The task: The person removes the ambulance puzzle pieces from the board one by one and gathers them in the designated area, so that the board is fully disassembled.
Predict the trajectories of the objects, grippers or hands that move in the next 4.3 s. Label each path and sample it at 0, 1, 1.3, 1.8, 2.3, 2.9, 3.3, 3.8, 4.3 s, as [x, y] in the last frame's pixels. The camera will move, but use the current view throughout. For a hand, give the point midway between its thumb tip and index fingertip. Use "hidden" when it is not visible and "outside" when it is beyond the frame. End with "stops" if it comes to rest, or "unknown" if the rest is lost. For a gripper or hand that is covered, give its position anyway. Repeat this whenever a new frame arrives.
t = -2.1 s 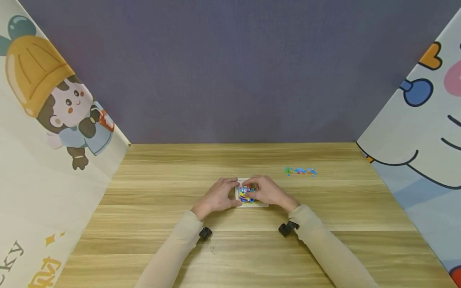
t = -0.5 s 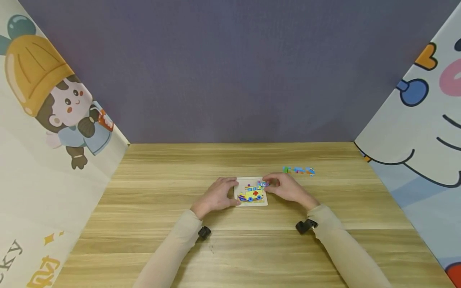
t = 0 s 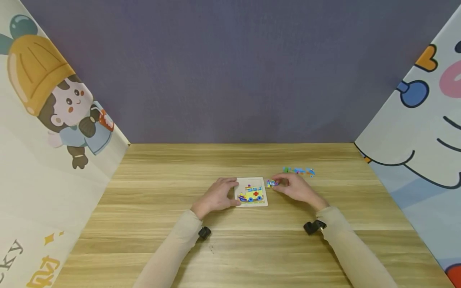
blue and white windshield puzzle piece: [271, 183] [286, 180] [288, 179] stops
right hand: [275, 185] [289, 181] [292, 180] [293, 181] [293, 180] [288, 181] [281, 182] [269, 184] [259, 187]

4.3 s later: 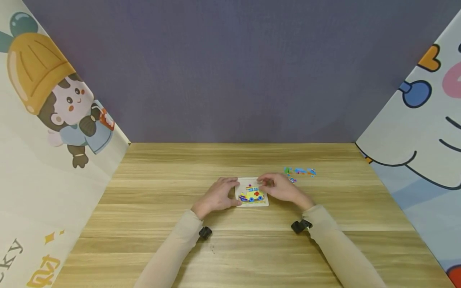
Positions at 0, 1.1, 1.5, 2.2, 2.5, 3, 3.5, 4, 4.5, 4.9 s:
yellow puzzle piece with window and red siren: [250, 190] [251, 190] [251, 190] [250, 190] [250, 189] [250, 190] [251, 189] [253, 188] [260, 189] [268, 188]
right hand: [260, 186] [251, 192] [251, 192] [250, 193] [250, 191] [252, 190] [252, 190] [256, 190] [264, 190] [272, 189]

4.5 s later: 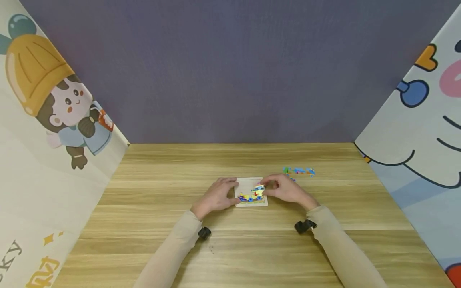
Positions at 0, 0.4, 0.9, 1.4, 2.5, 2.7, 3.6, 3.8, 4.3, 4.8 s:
yellow puzzle piece with window and red siren: [259, 189] [267, 188] [277, 186] [286, 185] [301, 181] [301, 181] [301, 181] [300, 181] hidden hidden
right hand: [263, 190] [271, 189] [282, 187] [291, 185] [307, 182] [308, 181] [306, 181] [303, 180] [293, 183] [285, 185]

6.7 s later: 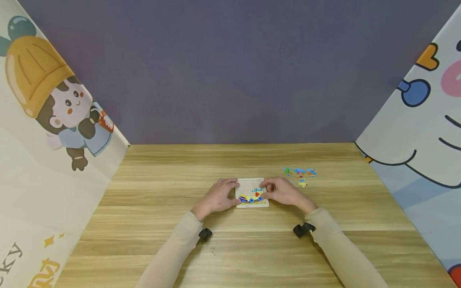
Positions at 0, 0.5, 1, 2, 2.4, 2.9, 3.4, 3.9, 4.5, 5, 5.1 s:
puzzle piece with red cross and windows: [258, 191] [258, 191] [258, 190] [266, 188] [272, 187] [280, 187] [288, 186] [294, 185] [303, 183] [311, 181] [312, 181]
right hand: [262, 194] [261, 194] [262, 193] [270, 190] [276, 189] [284, 189] [292, 188] [299, 187] [308, 185] [317, 182] [318, 182]

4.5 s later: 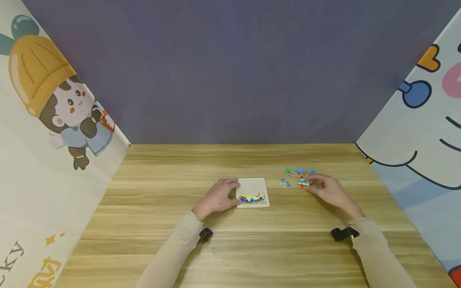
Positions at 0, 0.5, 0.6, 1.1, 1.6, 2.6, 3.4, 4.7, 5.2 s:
puzzle piece with red cross and windows: [304, 183] [312, 181] [313, 181] [315, 183] [314, 183] [314, 183] hidden [315, 183] [315, 183]
right hand: [309, 185] [318, 183] [319, 183] [320, 184] [320, 184] [311, 184] [291, 188] [261, 195] [249, 199]

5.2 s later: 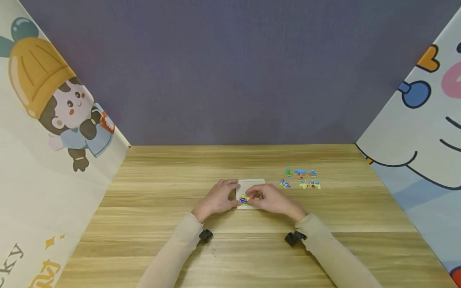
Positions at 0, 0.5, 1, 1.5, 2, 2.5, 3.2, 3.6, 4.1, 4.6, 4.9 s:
yellow and blue bumper puzzle piece: [245, 201] [245, 200] [245, 199] [245, 198] [256, 194] [266, 192] [282, 188] [288, 189] [293, 193] [295, 198] [295, 199]
right hand: [249, 200] [245, 202] [245, 203] [246, 201] [257, 198] [270, 195] [286, 191] [292, 192] [297, 196] [300, 200] [300, 201]

